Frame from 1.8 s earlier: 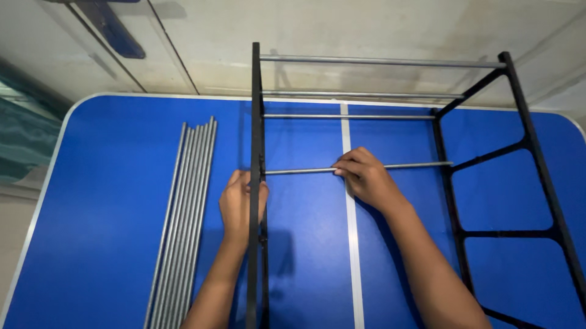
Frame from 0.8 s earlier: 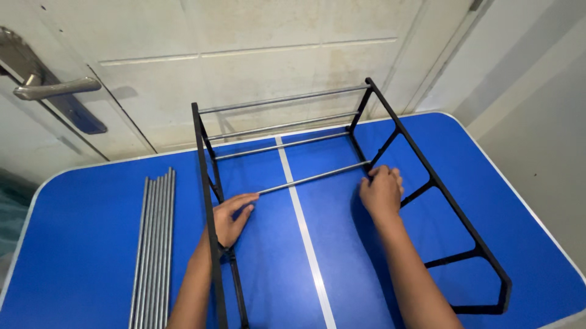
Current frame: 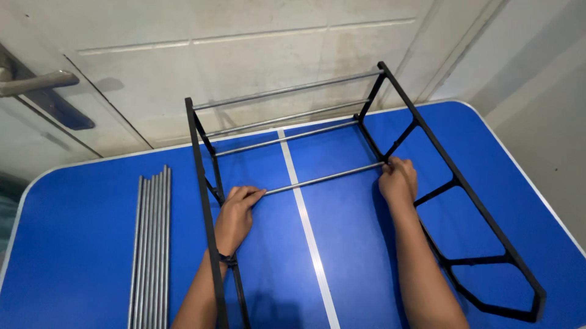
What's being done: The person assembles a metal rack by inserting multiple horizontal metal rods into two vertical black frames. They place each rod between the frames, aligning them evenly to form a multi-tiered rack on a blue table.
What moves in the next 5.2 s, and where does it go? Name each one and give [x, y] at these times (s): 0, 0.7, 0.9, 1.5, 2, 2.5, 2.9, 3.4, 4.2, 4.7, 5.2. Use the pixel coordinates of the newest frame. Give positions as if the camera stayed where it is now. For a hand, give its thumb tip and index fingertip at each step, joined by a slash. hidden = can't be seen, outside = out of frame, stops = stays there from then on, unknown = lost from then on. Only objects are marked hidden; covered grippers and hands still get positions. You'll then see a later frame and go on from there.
silver metal rod: [307, 183] [308, 179] [308, 179] [307, 179] [305, 180] [304, 178] [301, 181] [295, 185] [298, 186] [286, 198] [286, 198]
left hand: [249, 206]/[265, 190] [249, 206]/[266, 190] [249, 205]/[266, 190] [249, 206]/[266, 190] [248, 206]/[265, 190] [248, 206]/[265, 190] [250, 206]/[265, 192] [244, 201]/[245, 199] [226, 201]/[216, 207] [208, 212]/[196, 206] [170, 226]/[155, 225]
right hand: [387, 166]/[389, 159] [388, 164]/[390, 159] [388, 164]/[390, 159] [388, 164]/[390, 159] [388, 166]/[391, 159] [388, 165]/[391, 159] [377, 164]/[384, 166] [385, 172]/[386, 161] [382, 170]/[387, 171] [351, 175]/[371, 170] [239, 219]/[239, 214]

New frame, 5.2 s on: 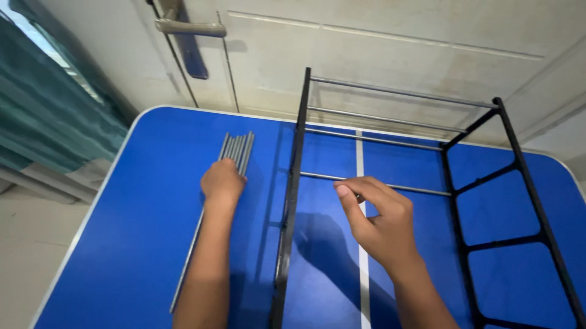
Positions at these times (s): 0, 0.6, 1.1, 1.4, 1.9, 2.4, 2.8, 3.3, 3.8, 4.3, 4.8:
silver metal rod: hidden [231, 217] [237, 196] [219, 147] [152, 120] [334, 146] [370, 160] [386, 164] [379, 166] [382, 171] [390, 172]
left hand: [244, 179]/[232, 173] [244, 172]/[242, 170] [251, 155]/[241, 154] [192, 75]/[196, 77] [38, 42]/[54, 49] [231, 133]/[235, 118] [297, 166]/[299, 159] [287, 162]/[291, 154] [293, 164]/[290, 152] [295, 167]/[295, 155] [300, 168]/[299, 160]
right hand: [340, 187]/[340, 183] [329, 188]/[327, 185] [341, 188]/[339, 184] [320, 205]/[317, 197] [325, 246]/[311, 208] [473, 162]/[466, 177] [412, 163]/[398, 158] [349, 171]/[337, 157] [331, 169]/[326, 163] [333, 170]/[328, 164] [328, 171]/[325, 166]

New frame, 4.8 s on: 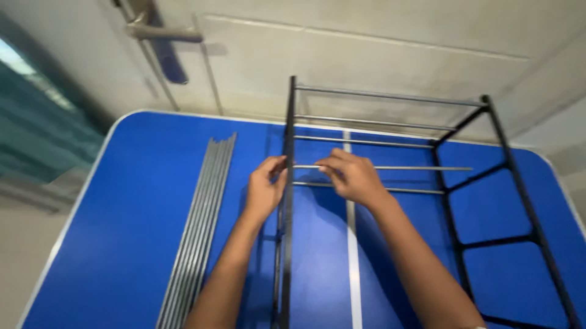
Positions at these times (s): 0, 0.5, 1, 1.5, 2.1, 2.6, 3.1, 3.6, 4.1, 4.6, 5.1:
silver metal rod: [381, 168] [369, 168] [374, 170] [386, 174] [394, 175] [394, 173] [386, 170] [373, 166] [373, 171] stops
left hand: [291, 169]/[290, 160] [298, 165]/[298, 163] [292, 166]/[289, 165] [289, 169]/[287, 167] [290, 168]/[287, 166] [291, 168]/[289, 165] [293, 166]/[290, 159] [283, 160]/[273, 138] [268, 162]/[270, 155] [234, 206]/[226, 198] [227, 225]/[217, 223]
right hand: [319, 170]/[316, 165] [386, 133]/[380, 119] [509, 170]/[499, 162] [464, 180]/[464, 174] [471, 178]/[469, 170] [469, 181]/[466, 173] [461, 180]/[460, 174] [454, 178]/[454, 170] [477, 181]/[458, 172] [499, 277]/[507, 242] [323, 272]/[317, 255]

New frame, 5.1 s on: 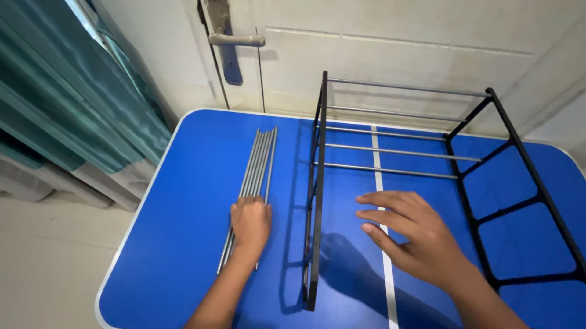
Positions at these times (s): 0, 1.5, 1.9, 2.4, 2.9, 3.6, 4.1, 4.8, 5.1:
silver metal rod: [266, 194] [419, 142] [414, 141] [420, 137] [433, 143] [427, 148] [422, 156] stops
left hand: [269, 207]/[261, 206] [318, 157]/[305, 127] [320, 162]/[312, 130] [320, 163]/[314, 131] [319, 165]/[315, 136] [342, 142]/[342, 131] [341, 146]/[342, 142] stops
right hand: [365, 229]/[360, 214] [410, 144]/[410, 140] [399, 144]/[399, 142] [402, 138]/[402, 137] [403, 143]/[407, 140] [422, 150]/[414, 141] [551, 175]/[555, 164] [560, 174]/[559, 164] [559, 173]/[559, 163]

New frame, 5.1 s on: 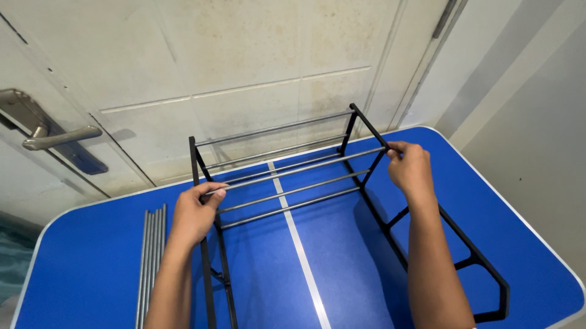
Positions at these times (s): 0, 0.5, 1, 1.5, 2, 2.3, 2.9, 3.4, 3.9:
silver metal rod: [296, 170] [294, 171] [291, 169] [284, 159] stops
left hand: [224, 191]/[225, 186] [222, 191]/[223, 184] [216, 187]/[203, 168] [192, 190]/[206, 179] [221, 207]/[212, 195] [223, 207]/[221, 195] [218, 227]/[209, 217] [172, 280]/[161, 280] [166, 275]/[160, 276]
right hand: [392, 151]/[390, 143] [388, 152]/[388, 143] [379, 150]/[381, 143] [372, 141]/[374, 132] [365, 173]/[370, 157] [368, 174]/[365, 163] [313, 197]/[316, 188] [196, 270]/[192, 269] [186, 276]/[181, 277]

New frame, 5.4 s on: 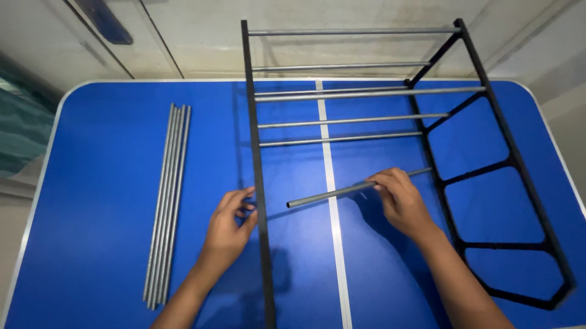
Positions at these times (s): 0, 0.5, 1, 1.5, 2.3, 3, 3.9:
silver metal rod: [363, 186] [358, 181] [350, 181] [354, 176] [349, 177] [350, 174] [343, 176]
left hand: [257, 212]/[254, 189] [266, 197]/[265, 181] [253, 183]/[254, 177] [252, 186]/[250, 178] [247, 186]/[250, 177] [255, 182]/[253, 175] [266, 182]/[266, 174]
right hand: [376, 185]/[371, 179] [366, 185]/[355, 175] [352, 186]/[343, 178] [353, 181]/[342, 174] [345, 180]/[338, 174] [342, 183]/[337, 167] [428, 189]/[437, 173]

